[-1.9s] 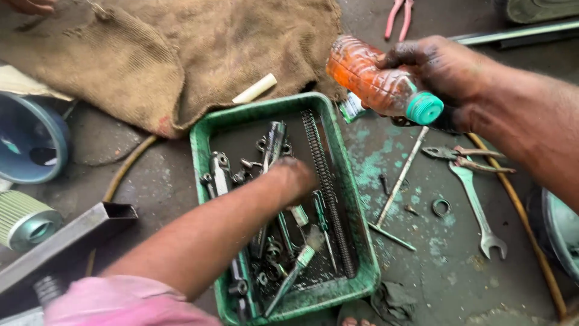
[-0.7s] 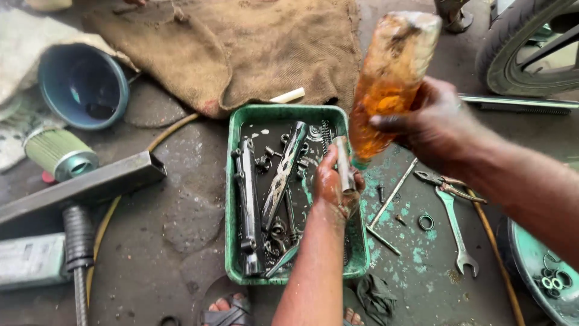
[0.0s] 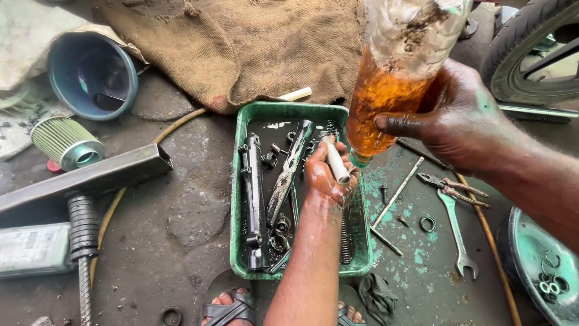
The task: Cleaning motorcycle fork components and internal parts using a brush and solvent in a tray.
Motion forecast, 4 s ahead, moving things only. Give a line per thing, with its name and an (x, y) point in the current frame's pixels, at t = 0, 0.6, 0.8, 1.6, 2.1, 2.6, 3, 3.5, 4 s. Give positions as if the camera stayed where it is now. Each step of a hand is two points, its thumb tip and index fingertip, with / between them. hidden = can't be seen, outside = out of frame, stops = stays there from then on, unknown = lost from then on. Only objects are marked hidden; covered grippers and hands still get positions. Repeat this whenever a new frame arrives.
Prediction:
plastic bottle of orange solvent with green cap: (400, 74) (401, 72) (401, 71) (403, 71) (392, 76) (389, 79) stops
white plastic spacer tube: (336, 160) (334, 160) (334, 159) (328, 161) (329, 161) (328, 166) (326, 161) stops
left hand: (322, 140)/(331, 137) (319, 137)/(325, 136) (321, 141)/(329, 139) (321, 146)/(329, 146) (319, 146)/(327, 145) (316, 141)/(326, 148) (318, 144)/(330, 145) (297, 143)/(322, 145) (309, 133)/(322, 141)
right hand: (381, 121)/(381, 77) (380, 127)/(376, 76) (380, 126)/(377, 75) (370, 129)/(367, 82) (365, 137)/(360, 94) (362, 141)/(357, 99) (362, 141)/(357, 99) (361, 138)/(356, 96) (356, 139)/(358, 86)

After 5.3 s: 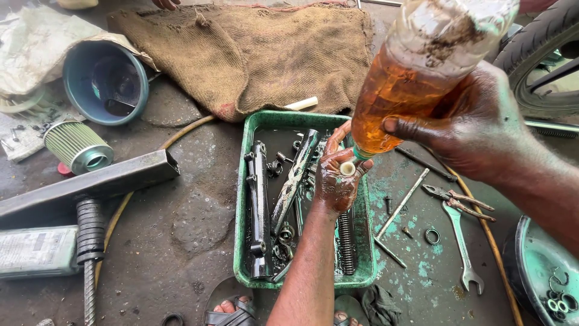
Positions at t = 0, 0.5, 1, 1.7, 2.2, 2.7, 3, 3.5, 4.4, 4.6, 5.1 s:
plastic bottle of orange solvent with green cap: (421, 71) (415, 78) (426, 68) (404, 88) (400, 90) (399, 90) (406, 86) (427, 65) (418, 67) (417, 80) (399, 89)
white plastic spacer tube: (347, 168) (350, 166) (354, 187) (332, 175) (328, 178) (330, 177) (335, 180) (351, 156) (339, 173) (334, 173) (328, 178)
left hand: (375, 159)/(369, 137) (362, 151)/(368, 143) (339, 147)/(349, 142) (325, 158)/(334, 152) (327, 163)/(329, 163) (323, 160)/(328, 161) (321, 147)/(336, 150) (363, 164)/(363, 146) (330, 147)/(341, 141) (316, 153)/(330, 147) (323, 163)/(330, 161)
right hand: (387, 127)/(386, 86) (388, 138)/(385, 94) (387, 124)/(387, 85) (375, 146)/(371, 101) (375, 151)/(369, 107) (373, 152)/(367, 107) (372, 147)/(366, 100) (393, 114)/(396, 69) (386, 117)/(385, 72) (384, 130)/(381, 87) (374, 146)/(370, 100)

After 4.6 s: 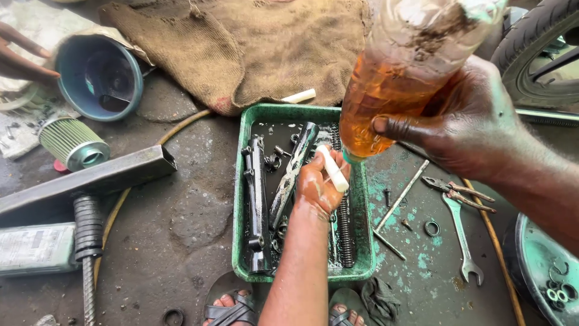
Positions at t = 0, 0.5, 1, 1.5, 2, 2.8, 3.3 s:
plastic bottle of orange solvent with green cap: (412, 72) (394, 83) (392, 76) (403, 132) (391, 179) (380, 184) (384, 177)
white plastic spacer tube: (332, 168) (327, 174) (341, 179) (319, 174) (321, 149) (300, 192) (289, 179)
left hand: (314, 149)/(328, 143) (322, 158)/(329, 157) (338, 147)/(345, 151) (328, 179)/(338, 166) (328, 155)/(336, 135) (302, 190)/(309, 178) (304, 178)/(306, 169)
right hand: (379, 125)/(376, 80) (369, 141)/(365, 95) (368, 121)/(363, 80) (408, 125)/(406, 131) (405, 175)/(408, 170) (374, 177)/(385, 159) (380, 154)/(382, 141)

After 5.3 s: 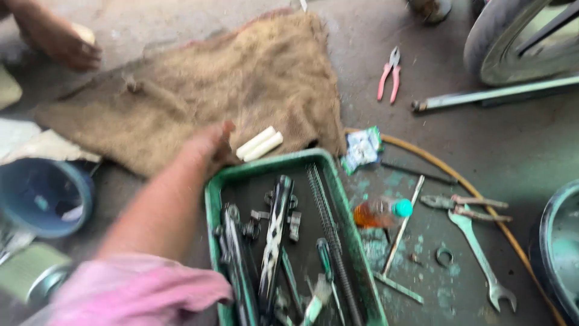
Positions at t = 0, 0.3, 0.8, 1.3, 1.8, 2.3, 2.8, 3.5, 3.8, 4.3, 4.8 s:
paintbrush with dark handle: (316, 303) (316, 303) (316, 303) (316, 303) outside outside outside outside outside outside outside
left hand: (234, 166)/(231, 130) (205, 198)/(221, 168) outside/(288, 314) outside/(286, 314) outside outside/(300, 315) outside (237, 323)/outside (211, 321)/outside outside/(247, 325) outside/(246, 317)
right hand: outside/(448, 290) outside/(378, 306) outside/(463, 322) outside outside outside outside outside outside outside/(273, 319) outside

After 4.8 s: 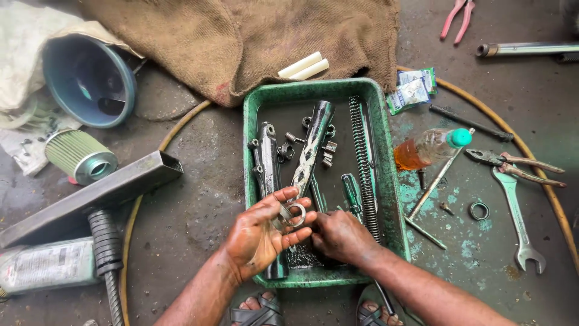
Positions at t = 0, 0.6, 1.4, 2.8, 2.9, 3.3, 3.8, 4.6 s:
plastic bottle of orange solvent with green cap: (429, 149) (429, 149) (410, 157) (437, 157) (439, 156) (467, 139) (479, 131) (479, 133)
paintbrush with dark handle: (371, 267) (367, 254) stops
bunch of small metal rings and bushings: (289, 216) (287, 218) (336, 209) (335, 182) (339, 182) (343, 181) (347, 184) (342, 190)
left hand: (276, 198)/(294, 191) (279, 189)/(294, 197) (329, 177)/(350, 191) (348, 175)/(354, 180) (350, 175)/(356, 187) (357, 179)/(360, 182) (364, 185)/(367, 173) (331, 162)/(337, 152)
right hand: (314, 238)/(312, 225) (335, 232)/(339, 230) (435, 168)/(413, 136) (391, 199)/(401, 156) (395, 201)/(410, 149) (407, 184)/(428, 136) (412, 182)/(434, 136) (410, 186)/(439, 137)

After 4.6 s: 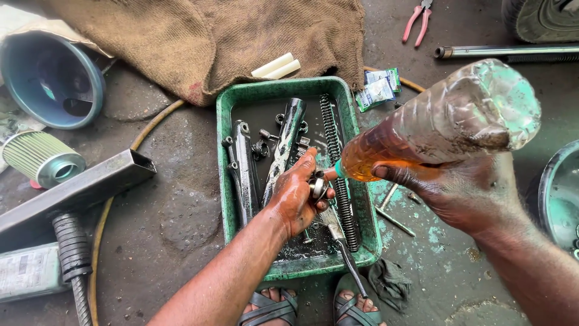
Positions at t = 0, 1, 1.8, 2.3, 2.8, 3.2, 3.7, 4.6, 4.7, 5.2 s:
plastic bottle of orange solvent with green cap: (439, 125) (432, 133) (451, 125) (468, 113) (462, 122) (462, 125) (452, 130) (455, 125) (450, 130) (478, 121)
bunch of small metal rings and bushings: (318, 187) (314, 185) (311, 180) (316, 184) (313, 182) (315, 178) (317, 173) (305, 177) (304, 176) (316, 182)
left hand: (307, 159)/(312, 151) (316, 153)/(326, 166) (294, 150)/(315, 163) (304, 148)/(330, 160) (302, 149)/(323, 145) (336, 174)/(334, 171) (333, 181)/(326, 159) (297, 152)/(315, 153) (297, 150)/(313, 156) (328, 198)/(334, 157)
right hand: (381, 175)/(405, 130) (379, 183)/(394, 135) (387, 175)/(415, 121) (403, 162)/(417, 119) (389, 175)/(412, 130) (379, 175)/(400, 123) (387, 177)/(401, 141) (411, 159)/(423, 121) (394, 171)/(413, 127) (423, 158)/(446, 116)

